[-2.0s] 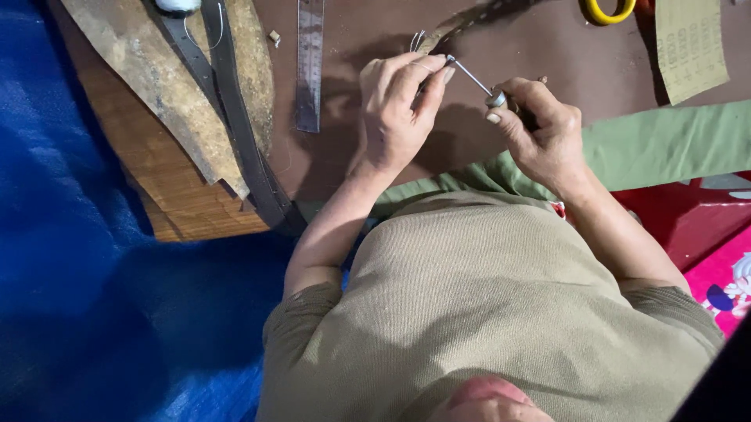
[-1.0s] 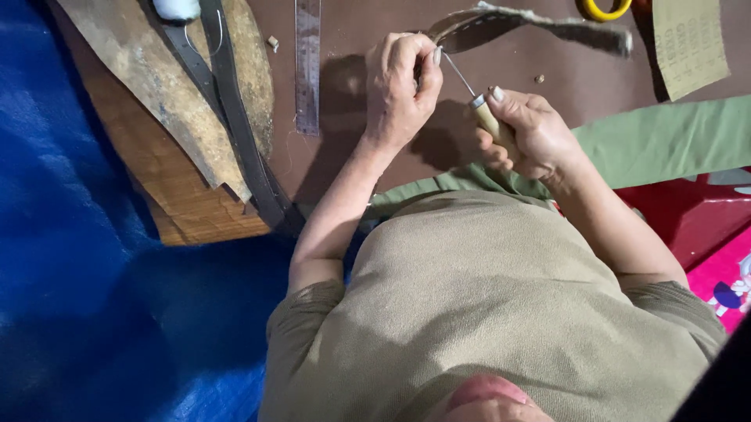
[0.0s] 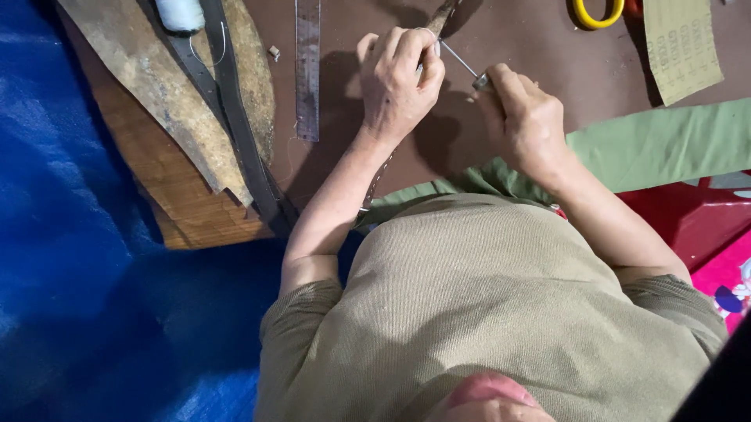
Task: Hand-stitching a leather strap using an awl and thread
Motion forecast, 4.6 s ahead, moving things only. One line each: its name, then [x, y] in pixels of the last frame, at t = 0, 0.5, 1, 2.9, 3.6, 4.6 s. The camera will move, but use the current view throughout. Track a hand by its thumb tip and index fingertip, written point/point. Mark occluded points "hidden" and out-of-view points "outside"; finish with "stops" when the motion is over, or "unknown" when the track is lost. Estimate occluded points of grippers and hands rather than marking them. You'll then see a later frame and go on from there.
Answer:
brown leather strap with buckle: [437, 26] [421, 58] [431, 74] [428, 65] stops
white stitching thread: [452, 13] [456, 17] [460, 22] hidden [347, 52] [347, 52]
left hand: [429, 46]/[432, 47] [430, 43]/[431, 38] [434, 42]/[441, 34] unknown
right hand: [477, 89]/[489, 82] [487, 78]/[478, 101] [478, 86]/[483, 94] [486, 89]/[482, 101] [475, 96]/[472, 99] [474, 87]/[484, 112]

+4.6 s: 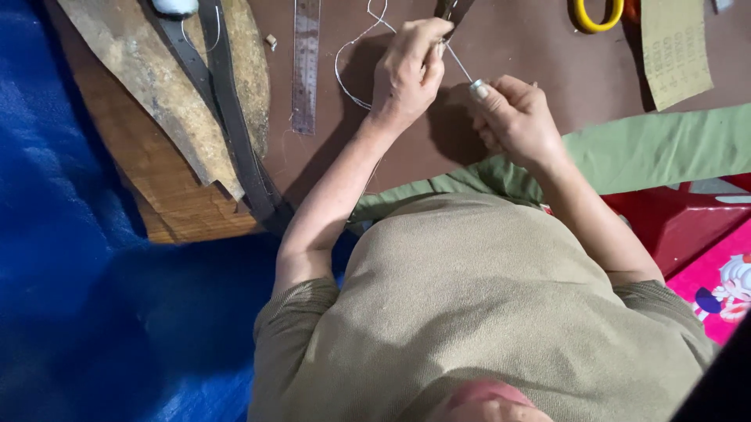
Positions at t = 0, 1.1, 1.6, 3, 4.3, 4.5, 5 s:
brown leather strap with buckle: [427, 59] [428, 54] [430, 53] [437, 43] [434, 46] [423, 48] [436, 47]
left hand: [426, 51]/[446, 34] [425, 47]/[445, 24] [427, 44]/[443, 24] [425, 40]/[442, 23] [428, 36]/[431, 35] [449, 30]/[434, 36] [436, 18]/[430, 31]
right hand: [475, 84]/[484, 110] [470, 100]/[483, 78] [467, 96]/[462, 104] [471, 91]/[474, 99] [463, 104]/[478, 83] [459, 102]/[471, 69] [465, 98]/[472, 71]

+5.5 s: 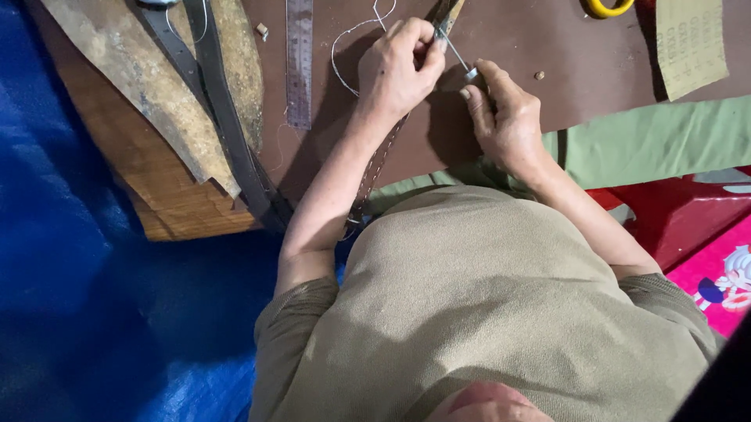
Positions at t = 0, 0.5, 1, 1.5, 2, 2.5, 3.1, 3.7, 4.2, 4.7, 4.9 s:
brown leather strap with buckle: [422, 54] [438, 37] [438, 37] [437, 38] [431, 52] [433, 52] [434, 43] [439, 46] [416, 33] stops
wooden-handled awl: [473, 76] [468, 82] [472, 70] [468, 72] [474, 75] [472, 89] [548, 21] [559, 30] stops
white stitching thread: [344, 33] [344, 33] [344, 33] [344, 33] [344, 33] [344, 33] [344, 33] [344, 33] [378, 86] [335, 48] [339, 45]
left hand: [439, 43]/[429, 45] [425, 33]/[425, 34] [423, 31]/[427, 32] [423, 33]/[425, 35] [419, 31]/[426, 33] [423, 32]/[428, 36] [432, 46]/[430, 47] [430, 56]/[434, 53] outside outside outside
right hand: [467, 90]/[478, 62] [466, 88]/[464, 84] [474, 72]/[470, 67] [470, 91]/[475, 59] [469, 90]/[471, 67] [469, 99]/[470, 84] [534, 44]/[564, 1] [449, 24]/[457, 43] outside outside outside

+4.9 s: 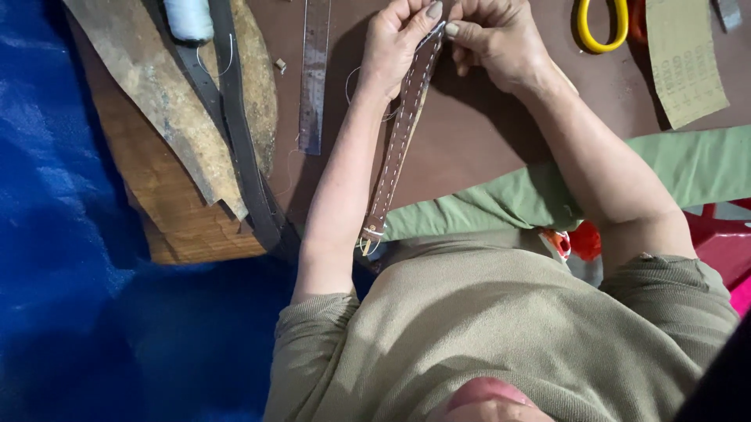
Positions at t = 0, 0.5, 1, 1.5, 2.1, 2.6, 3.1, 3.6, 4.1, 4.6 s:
brown leather strap with buckle: [422, 66] [417, 60] [426, 58] [424, 57] [423, 48] stops
white stitching thread: [350, 77] [391, 111] [433, 26] [431, 31] [432, 21] [436, 13] [435, 18] [432, 7] [437, 18] [437, 16]
left hand: [438, 7]/[441, 12] [432, 6]/[432, 12] [434, 1]/[435, 4] [435, 6]/[437, 12] [431, 2]/[431, 3] [430, 1]/[434, 0] [431, 2]/[431, 2] outside [431, 4]/[432, 6] [430, 4]/[433, 3]
right hand: [443, 26]/[450, 32] [445, 20]/[445, 22] [448, 22]/[454, 33] [448, 19]/[452, 24] [446, 10]/[446, 14] [452, 5]/[458, 22] [442, 10]/[448, 17] outside/[460, 10] [445, 9]/[451, 16] [447, 5]/[450, 16]

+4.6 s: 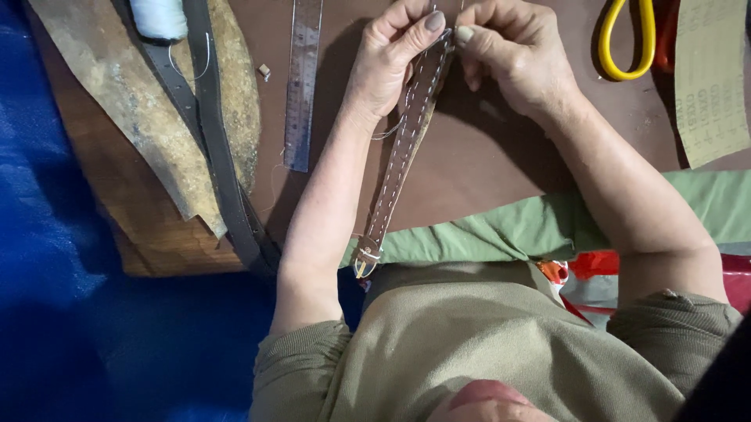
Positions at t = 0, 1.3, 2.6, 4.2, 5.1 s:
white stitching thread: [445, 36] [367, 73] [439, 15] [458, 21] [482, 16]
left hand: [438, 23]/[441, 22] outside [442, 31]/[444, 29] [441, 32]/[437, 35] [449, 35]/[445, 31]
right hand: [458, 27]/[460, 39] [461, 10]/[464, 29] [461, 21]/[464, 36] [490, 1]/[495, 7] outside

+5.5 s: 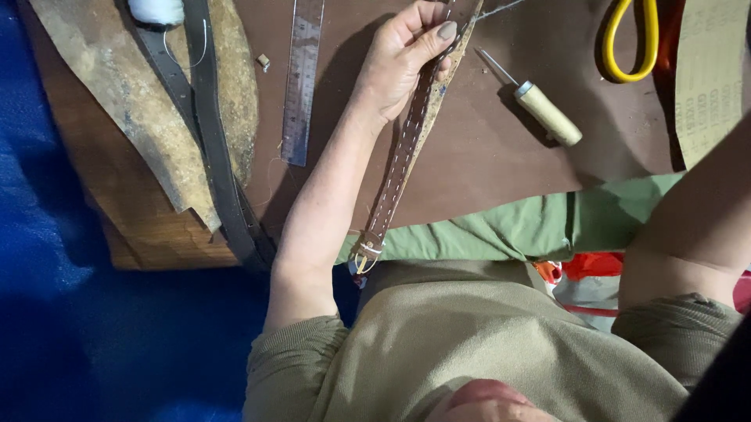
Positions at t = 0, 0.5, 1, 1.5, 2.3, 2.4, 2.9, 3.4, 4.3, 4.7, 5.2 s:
brown leather strap with buckle: [427, 77] [424, 75] [429, 72] [439, 74] [449, 74] stops
wooden-handled awl: [530, 96] [530, 96] [530, 96] [530, 96] [530, 96] [530, 96] [532, 91] [549, 102] [527, 87] [530, 83] [539, 73]
white stitching thread: [500, 9] [493, 1] [500, 18] [480, 21] [502, 27] [504, 28] [517, 31] stops
left hand: [453, 29]/[452, 26] [449, 26]/[447, 22] [455, 23]/[455, 18] [465, 30]/[465, 22] [468, 25]/[475, 26] [473, 16]/[477, 18] [466, 19]/[472, 8] [474, 25]/[473, 39] [479, 20]/[482, 22] [480, 18]/[480, 29] [477, 23]/[485, 14]
right hand: outside/[570, 13] [508, 2]/[520, 30] [475, 22]/[482, 14] [474, 16]/[471, 15] [497, 15]/[506, 28] [483, 9]/[498, 17] [516, 111]/[540, 78] [544, 126]/[564, 103] [521, 110]/[540, 90] [521, 104]/[539, 88] [540, 95]/[547, 74]

